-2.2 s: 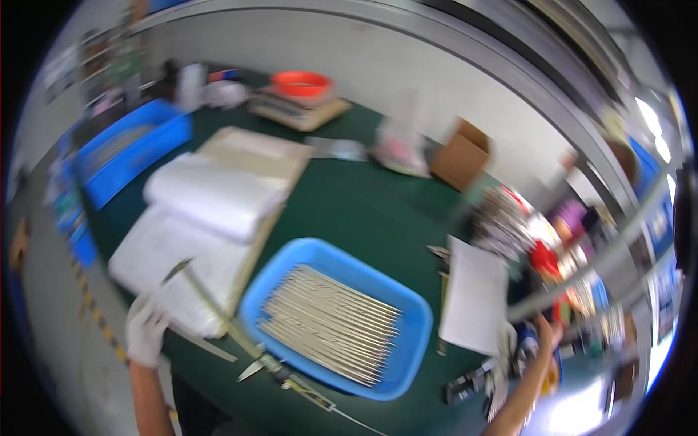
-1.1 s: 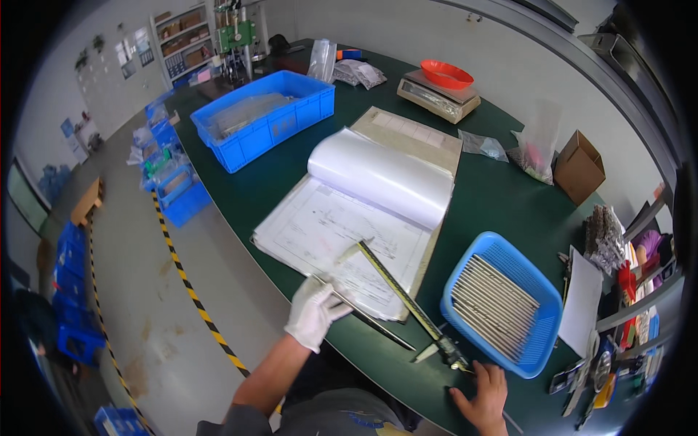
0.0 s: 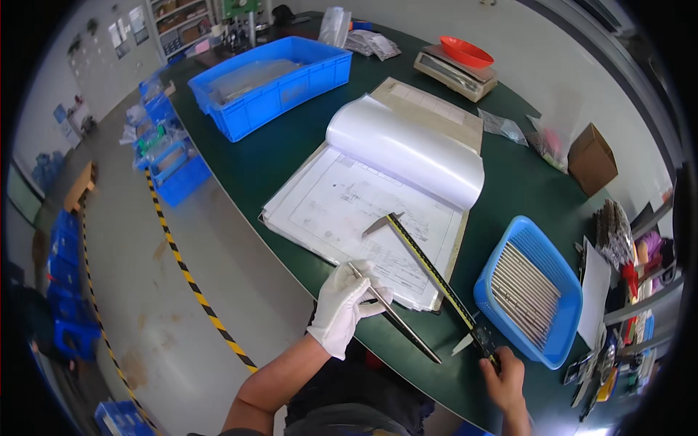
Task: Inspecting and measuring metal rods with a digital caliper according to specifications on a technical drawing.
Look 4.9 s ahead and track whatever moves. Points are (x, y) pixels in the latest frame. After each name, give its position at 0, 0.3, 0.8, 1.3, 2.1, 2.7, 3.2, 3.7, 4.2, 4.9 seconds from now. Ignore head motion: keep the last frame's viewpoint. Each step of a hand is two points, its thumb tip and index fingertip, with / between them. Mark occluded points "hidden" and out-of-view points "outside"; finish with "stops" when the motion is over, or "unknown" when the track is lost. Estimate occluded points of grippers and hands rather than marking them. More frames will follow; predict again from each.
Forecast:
long digital caliper with yellow-black scale: (449, 295) (441, 304) (441, 304) (441, 305) (423, 313) (421, 316) stops
thin steel rod: (393, 314) (394, 310) (395, 309) (395, 314) (385, 320) (379, 319) (375, 324) (374, 325) (385, 322) (375, 321)
left hand: (365, 276)/(366, 266) (367, 275)/(369, 262) (367, 276)/(371, 263) (363, 277)/(367, 266) (348, 274)/(355, 263) (344, 280)/(353, 263) (349, 305)/(359, 285) (349, 304)/(359, 286) (361, 305)/(367, 291) (353, 299)/(356, 284)
right hand: (479, 362)/(493, 356) (490, 375)/(497, 360) (490, 371)/(498, 357) (491, 371)/(499, 358) (469, 375)/(487, 364) (462, 374)/(481, 366) (458, 374)/(477, 365) (460, 377)/(479, 363) (467, 376)/(483, 367) (463, 372)/(479, 362)

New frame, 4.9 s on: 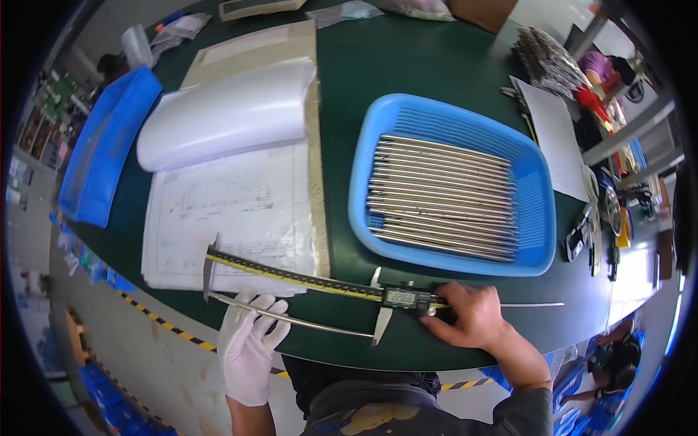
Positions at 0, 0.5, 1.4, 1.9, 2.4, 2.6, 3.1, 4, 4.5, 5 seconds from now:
long digital caliper with yellow-black scale: (332, 286) (332, 287) (358, 290) (332, 285) (347, 252) (360, 245) (358, 250) (360, 249) (359, 250) (357, 255)
thin steel rod: (287, 319) (170, 308) hidden hidden hidden hidden hidden hidden hidden hidden
thin steel rod: hidden hidden hidden (466, 161) (270, 319) (301, 299) (302, 293) (302, 294) (301, 295) (296, 301)
left hand: (247, 315)/(249, 293) (155, 298)/(132, 259) (472, 195)/(465, 190) (478, 164)/(477, 158) (227, 301)/(229, 288) (266, 283)/(267, 272) (279, 281)/(276, 268) (277, 280)/(275, 267) (277, 282)/(274, 269) (266, 285)/(269, 274)
right hand: (427, 319)/(443, 298) (422, 318)/(441, 302) (410, 318)/(427, 301) (415, 318)/(434, 300) (435, 305)/(448, 286) (450, 304)/(459, 289) (448, 304)/(455, 287) (450, 303)/(456, 289) (450, 304)/(455, 289) (451, 307)/(463, 293)

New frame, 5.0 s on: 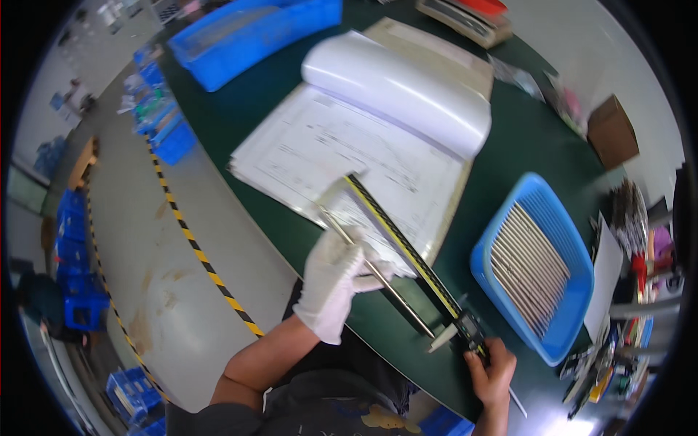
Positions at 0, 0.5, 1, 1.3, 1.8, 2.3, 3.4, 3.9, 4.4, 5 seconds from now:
long digital caliper with yellow-black scale: (423, 269) (412, 276) (407, 277) (406, 279) (409, 280) (410, 279) (405, 279) (418, 279) stops
thin steel rod: (377, 274) (373, 280) (374, 283) (367, 284) (363, 284) (363, 246) hidden hidden hidden hidden
thin steel rod: hidden hidden hidden hidden hidden hidden hidden (516, 140) (303, 250) (330, 270)
left hand: (363, 244)/(368, 237) (351, 248)/(360, 235) (351, 246)/(357, 234) (342, 244)/(352, 232) (341, 245)/(345, 229) (331, 210)/(325, 174) (531, 278)/(526, 275) (527, 136)/(530, 118) (271, 219)/(276, 212) (293, 232)/(274, 204)
right hand: (468, 354)/(482, 348) (458, 357)/(477, 348) (453, 358)/(474, 352) (449, 357)/(471, 353) (443, 360)/(469, 348) (452, 352)/(469, 345) (444, 352)/(463, 344) (454, 351)/(473, 343) (456, 354)/(475, 345) (461, 355)/(478, 348)

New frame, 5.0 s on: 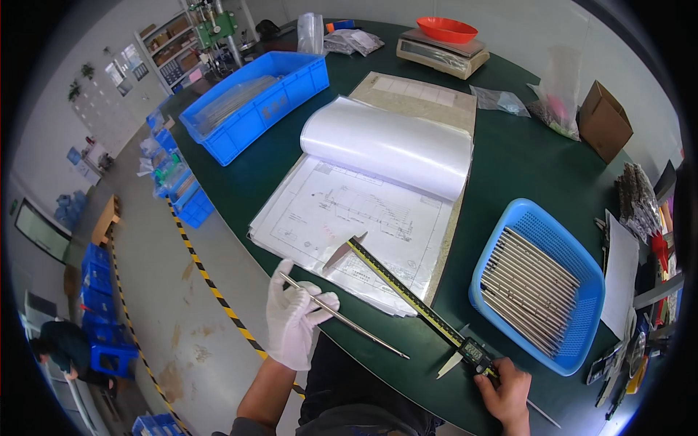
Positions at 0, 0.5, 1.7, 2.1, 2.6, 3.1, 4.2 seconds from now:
long digital caliper with yellow-black scale: (426, 312) (427, 312) (428, 313) (427, 311) (425, 312) (413, 318) (409, 323)
thin steel rod: (341, 317) (380, 324) (379, 320) (380, 321) (381, 323) (372, 324) (363, 329)
left hand: (305, 287)/(288, 265) (351, 293)/(338, 267) (351, 290)/(342, 266) (350, 290)/(343, 265) (350, 288)/(344, 266) (341, 285)/(335, 263) (331, 287)/(325, 262)
right hand: (477, 380)/(494, 370) (480, 381)/(495, 374) (483, 378)/(494, 369) (482, 377)/(493, 368) (481, 384)/(495, 374) (472, 383)/(488, 375) (461, 384)/(481, 376)

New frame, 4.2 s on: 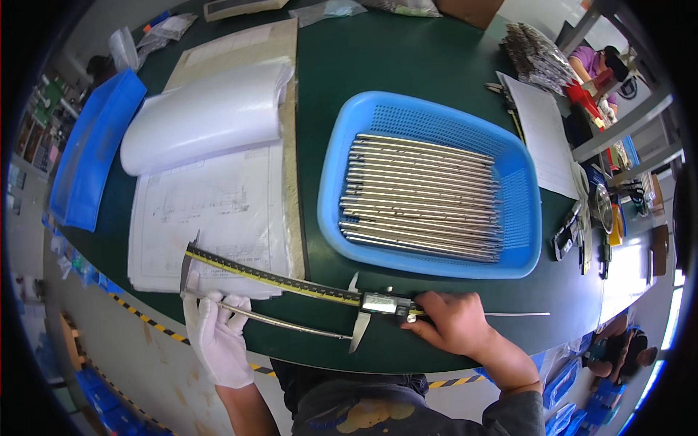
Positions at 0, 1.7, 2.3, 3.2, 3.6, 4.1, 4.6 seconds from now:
long digital caliper with yellow-black scale: (310, 289) (320, 283) (318, 270) (333, 256) (335, 260) (334, 260) (330, 264)
thin steel rod: hidden hidden (194, 158) (278, 309) (273, 305) (274, 306) (272, 311)
left hand: (207, 299)/(195, 274) (441, 211)/(430, 206) (165, 134)/(179, 99) (226, 291)/(221, 270) (226, 287)/(221, 267) (222, 287)/(217, 265) (220, 294)/(213, 270)
right hand: (404, 326)/(423, 306) (390, 320)/(408, 300) (409, 314)/(427, 294) (430, 305)/(436, 291) (428, 305)/(435, 290) (428, 305)/(436, 291) (432, 309)/(443, 296)

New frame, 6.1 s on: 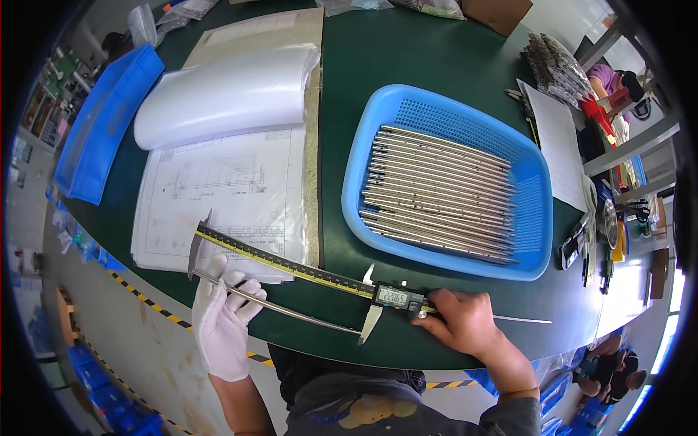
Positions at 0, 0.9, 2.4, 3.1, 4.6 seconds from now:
left hand: (214, 283)/(221, 260) (213, 283)/(217, 261) (231, 277)/(237, 258) (226, 282)/(229, 259) (460, 160)/(448, 156)
right hand: (414, 323)/(434, 304) (413, 321)/(430, 301) (422, 320)/(440, 302) (421, 320)/(440, 303) (396, 320)/(414, 302)

